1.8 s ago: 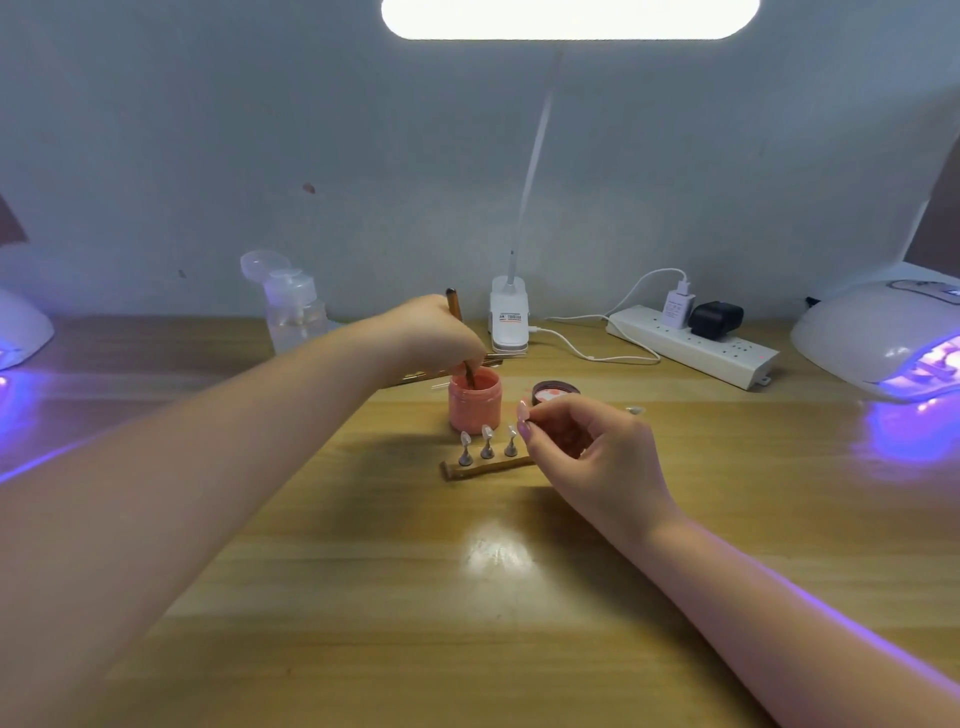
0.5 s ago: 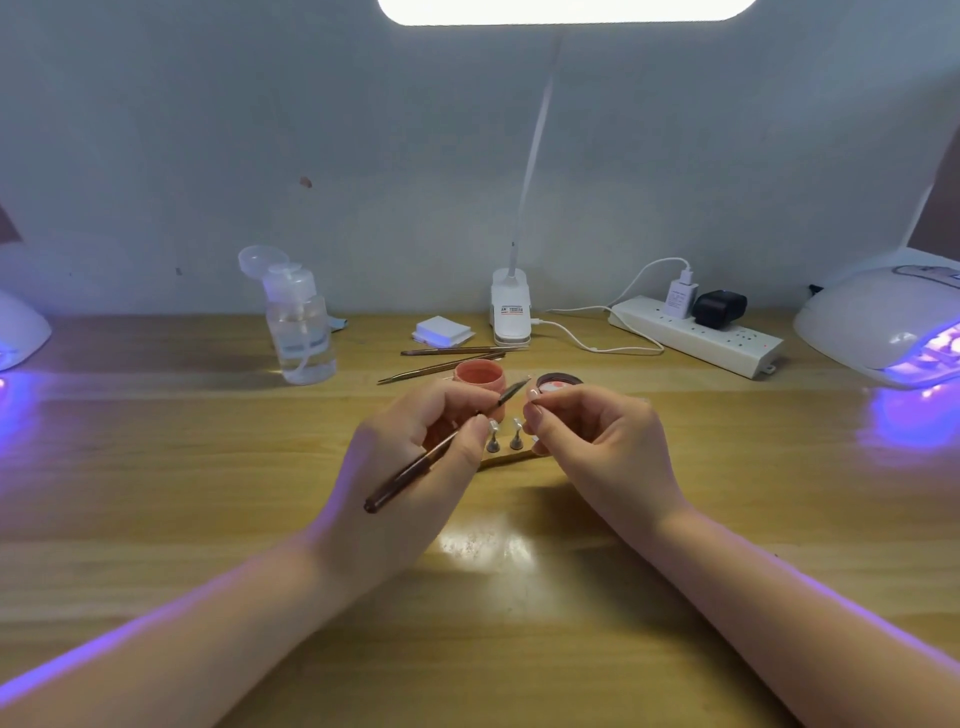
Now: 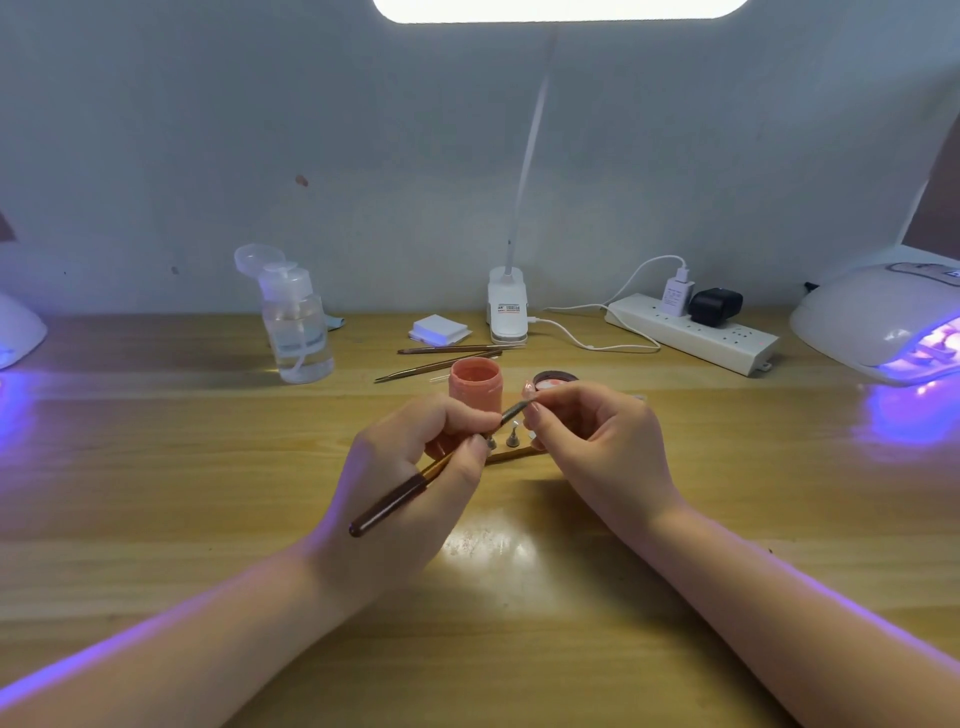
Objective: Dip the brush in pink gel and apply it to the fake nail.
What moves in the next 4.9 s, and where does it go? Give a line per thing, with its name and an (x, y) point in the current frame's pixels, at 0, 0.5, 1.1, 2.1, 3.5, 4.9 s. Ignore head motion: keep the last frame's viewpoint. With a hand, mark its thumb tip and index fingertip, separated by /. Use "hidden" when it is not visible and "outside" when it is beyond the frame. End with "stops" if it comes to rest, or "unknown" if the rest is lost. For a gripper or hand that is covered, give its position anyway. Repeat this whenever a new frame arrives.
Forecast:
brown nail brush: (441, 467) (433, 453) (430, 461) (426, 451) (434, 310) (351, 364)
left hand: (483, 433)/(503, 418) (471, 418)/(493, 404) (478, 425)/(498, 418) (471, 420)/(491, 417) (455, 315)/(455, 333) (374, 352)/(387, 353)

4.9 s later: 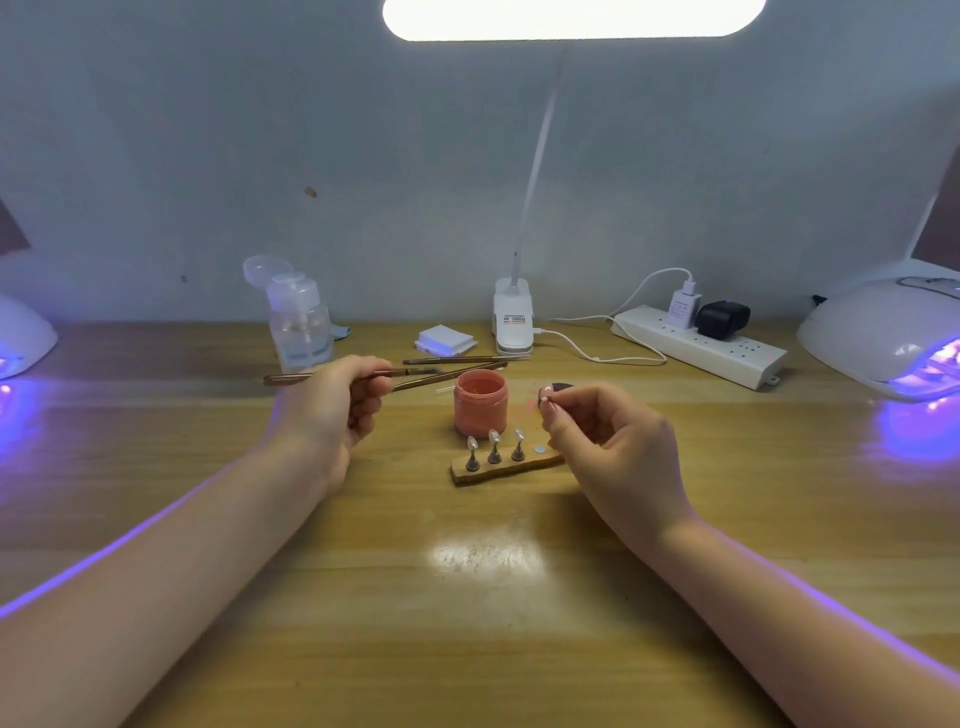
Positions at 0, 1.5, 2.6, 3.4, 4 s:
brown nail brush: (357, 375) (434, 469) (446, 453) (424, 455) (441, 451)
left hand: (380, 363)/(392, 365) (477, 442)/(498, 429) (494, 431)/(506, 415) (471, 426)/(485, 422) (484, 429)/(498, 415)

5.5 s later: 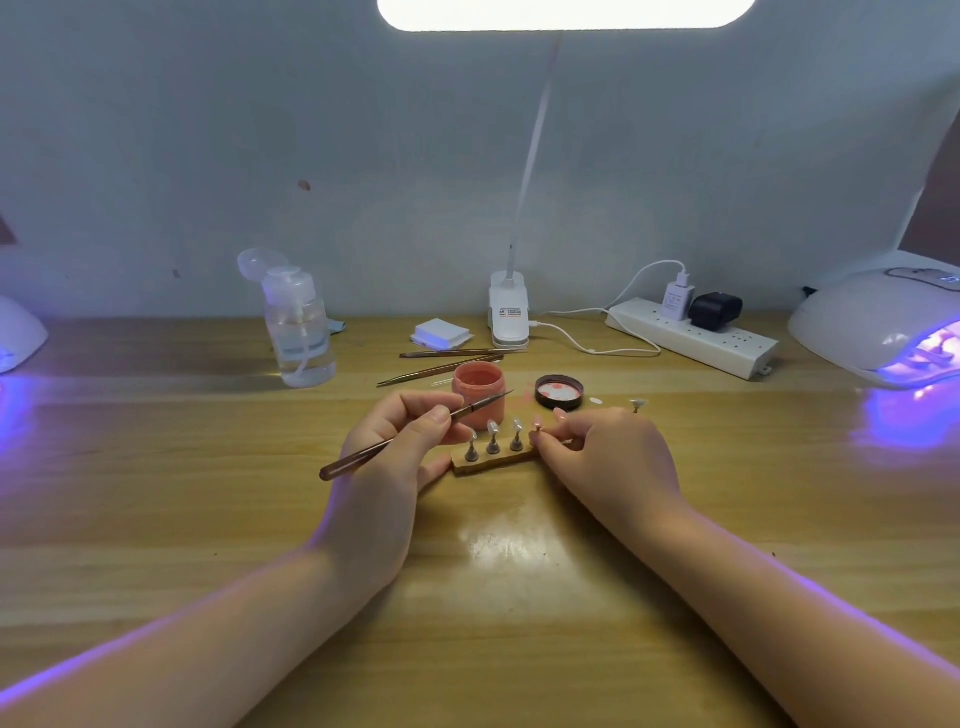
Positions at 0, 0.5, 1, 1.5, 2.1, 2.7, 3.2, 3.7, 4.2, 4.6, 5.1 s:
brown nail brush: (415, 432) (423, 439) (423, 439) (430, 443) (426, 320) (456, 326) (416, 295) (387, 328) (393, 370) (419, 393) (436, 412)
fake nail on metal stand: (516, 437) (516, 437) (516, 437) (519, 434) (519, 432) (520, 430) (522, 424) (529, 402) (538, 394) stops
left hand: (444, 411)/(464, 406) (464, 422)/(476, 415) (456, 425)/(478, 415) (465, 428)/(490, 418) (446, 322)/(453, 339) (470, 337)/(463, 337) (437, 300)/(451, 309) (398, 329)/(432, 314) (406, 363)/(440, 354) (433, 387)/(465, 380) (467, 401)/(488, 381)
right hand: (536, 423)/(536, 427) (542, 420)/(544, 438) (522, 427)/(526, 432) (518, 423)/(513, 425) (518, 438)/(515, 434) (517, 435)/(513, 433) (519, 433)/(514, 427) (528, 414)/(528, 404) (539, 407)/(535, 395) (536, 408)/(532, 394) (539, 400)/(539, 382)

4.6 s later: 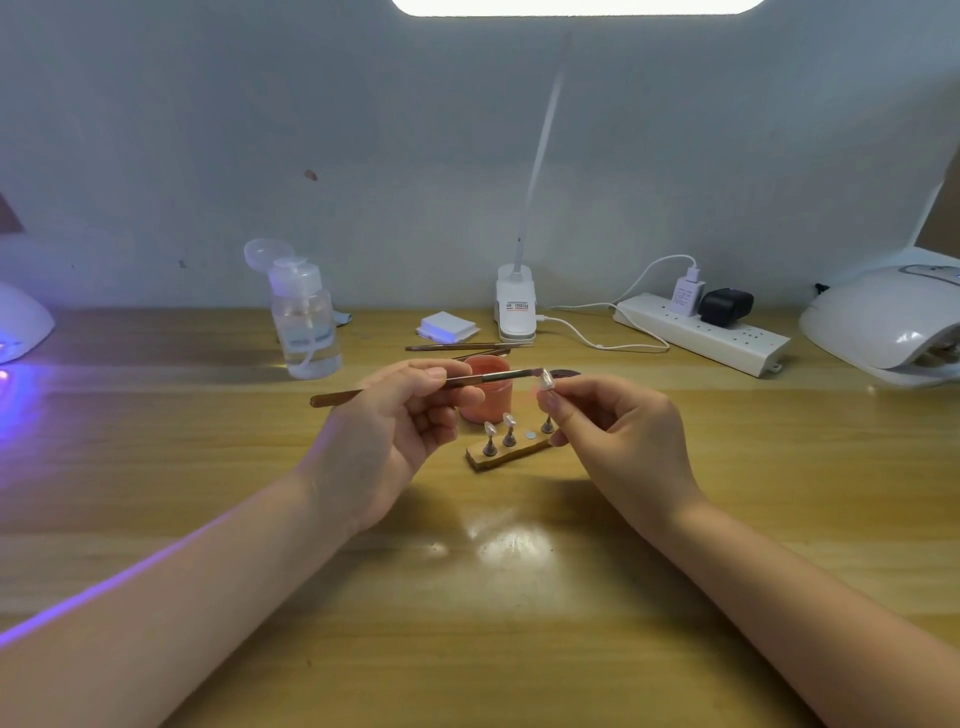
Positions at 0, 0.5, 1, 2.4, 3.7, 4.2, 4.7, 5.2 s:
brown nail brush: (426, 386) (443, 406) (443, 435) (444, 440) (440, 446) (453, 431) (459, 429) (443, 447)
left hand: (440, 381)/(473, 374) (475, 395)/(497, 375) (491, 406)/(505, 392) (491, 417)/(507, 405) (482, 419)/(476, 394) (492, 410)/(518, 393) (495, 412)/(518, 389) (493, 423)/(507, 417)

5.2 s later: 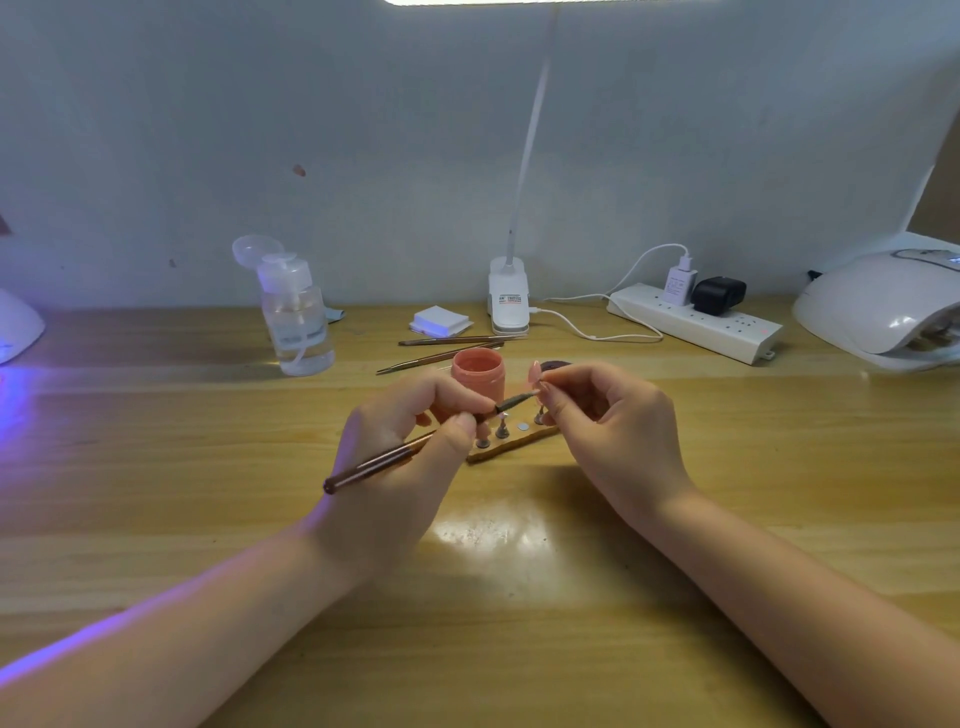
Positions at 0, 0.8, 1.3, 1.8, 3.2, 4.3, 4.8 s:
brown nail brush: (432, 438) (435, 419) (421, 434) (440, 437) (432, 435) (414, 404) (437, 414)
fake nail on metal stand: (535, 378) (536, 379) (535, 380) (535, 380) (538, 380) (572, 332) (539, 388)
left hand: (482, 413)/(497, 407) (469, 401)/(492, 389) (465, 405)/(486, 405) (481, 407)/(499, 395) (475, 405)/(490, 402) (433, 382)/(456, 382) (471, 390)/(486, 379)
right hand: (540, 390)/(537, 380) (534, 390)/(532, 384) (537, 390)/(535, 380) (538, 391)/(537, 383) (538, 391)/(535, 383) (569, 339)/(565, 340) (538, 393)/(539, 396)

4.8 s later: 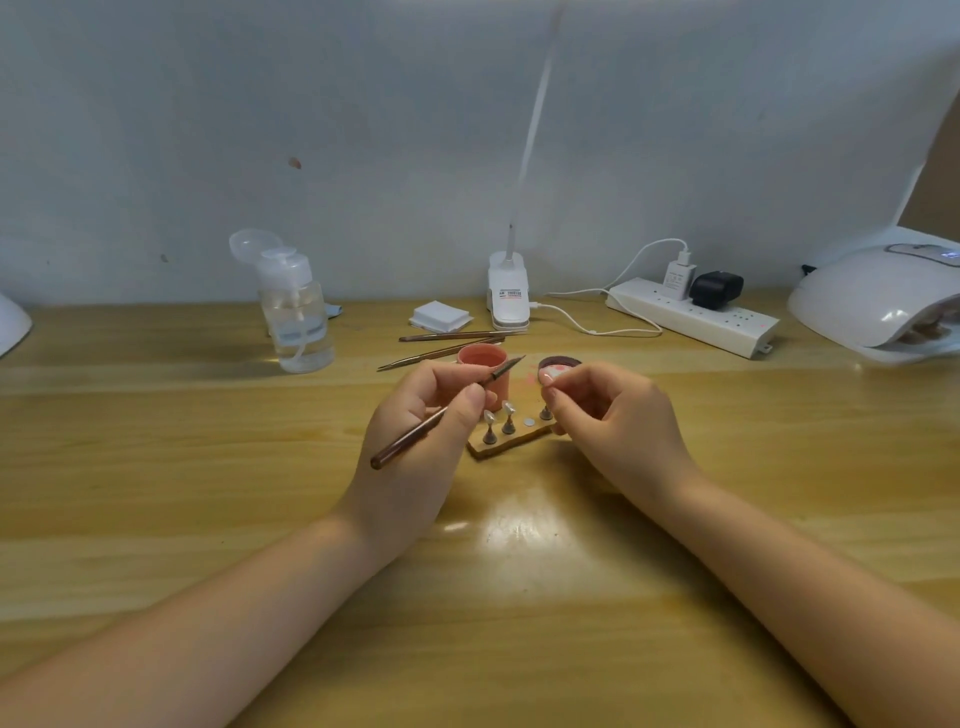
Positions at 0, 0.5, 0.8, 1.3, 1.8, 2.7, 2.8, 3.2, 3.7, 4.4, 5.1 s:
brown nail brush: (447, 411) (450, 434) (448, 440) (455, 423) (442, 439) (417, 415) (415, 412) (419, 411) (426, 417) (447, 422) (423, 397)
fake nail on metal stand: (546, 384) (546, 383) (547, 382) (544, 381) (545, 380) (576, 359) (565, 367) (539, 413) (534, 408) (536, 400) (536, 400)
fake nail on metal stand: (509, 420) (509, 420) (509, 420) (509, 420) (509, 420) (509, 420) (509, 420) (509, 420) (509, 420) (512, 418) (528, 414)
left hand: (481, 387)/(496, 376) (489, 406)/(503, 399) (488, 411)/(504, 408) (485, 402)/(506, 391) (480, 411)/(497, 411) (446, 386)/(468, 385) (440, 384)/(464, 385) (439, 384)/(462, 382) (453, 389)/(472, 388) (476, 404)/(491, 391) (445, 365)/(464, 374)
right hand: (545, 388)/(545, 392) (550, 390)/(549, 384) (552, 388)/(551, 383) (545, 389)/(545, 384) (546, 389)/(543, 382) (566, 370)/(567, 368) (558, 377)/(559, 379) (538, 410)/(543, 416) (527, 404)/(533, 409) (510, 413)/(507, 412) (523, 419)/(525, 417)

